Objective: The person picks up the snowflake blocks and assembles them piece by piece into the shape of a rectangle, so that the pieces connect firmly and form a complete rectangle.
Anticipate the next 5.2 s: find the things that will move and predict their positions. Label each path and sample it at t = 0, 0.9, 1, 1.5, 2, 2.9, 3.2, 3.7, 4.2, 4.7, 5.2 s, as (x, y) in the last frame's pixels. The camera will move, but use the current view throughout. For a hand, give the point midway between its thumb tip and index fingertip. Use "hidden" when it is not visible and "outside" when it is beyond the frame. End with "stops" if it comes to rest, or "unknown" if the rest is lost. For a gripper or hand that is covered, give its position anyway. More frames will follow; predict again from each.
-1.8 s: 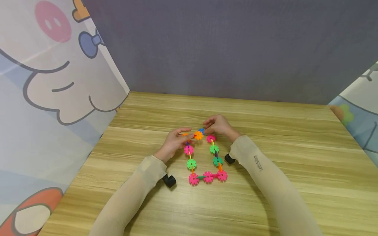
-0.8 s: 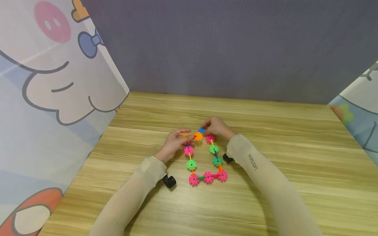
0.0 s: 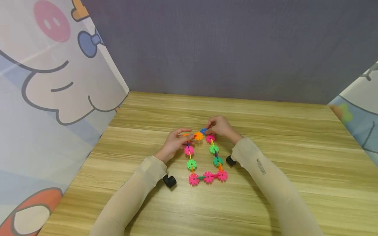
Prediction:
right hand: (205, 132) (212, 133) (212, 133) (211, 135) (210, 135) (209, 134) (210, 134) (215, 130) (213, 132) (212, 133) (216, 132)

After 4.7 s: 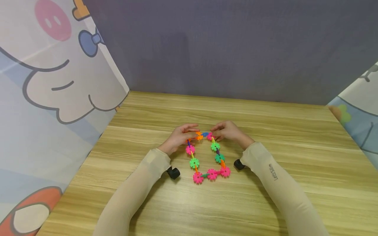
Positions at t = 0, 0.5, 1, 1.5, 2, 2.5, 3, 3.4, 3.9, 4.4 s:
multicolored snowflake block frame: (206, 155) (207, 155) (208, 155) (207, 154) (206, 154) (208, 154) (208, 155) (206, 152) (207, 145) (207, 135)
orange snowflake block: (200, 136) (199, 136) (201, 136) (202, 135) (201, 135) (202, 134) (202, 136) (198, 133) (196, 126) (193, 119)
blue snowflake block: (206, 134) (205, 134) (208, 134) (207, 133) (207, 134) (208, 133) (207, 133) (204, 130) (202, 122) (197, 115)
left hand: (197, 130) (197, 131) (198, 130) (199, 130) (199, 129) (200, 129) (199, 131) (196, 127) (192, 121) (187, 115)
right hand: (212, 133) (215, 132) (216, 130) (215, 130) (214, 130) (214, 129) (213, 129) (218, 128) (226, 134) (231, 135)

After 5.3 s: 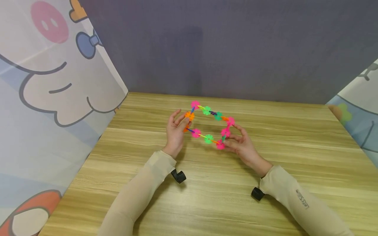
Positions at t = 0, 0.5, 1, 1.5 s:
multicolored snowflake block frame: (208, 125) (213, 125) (216, 126) (216, 128)
orange snowflake block: (190, 116) (194, 119) (197, 123) (199, 125)
blue snowflake block: (193, 110) (196, 112) (198, 117) (200, 120)
left hand: (183, 114) (189, 118) (193, 122) (195, 125)
right hand: (231, 134) (238, 127) (240, 125) (239, 129)

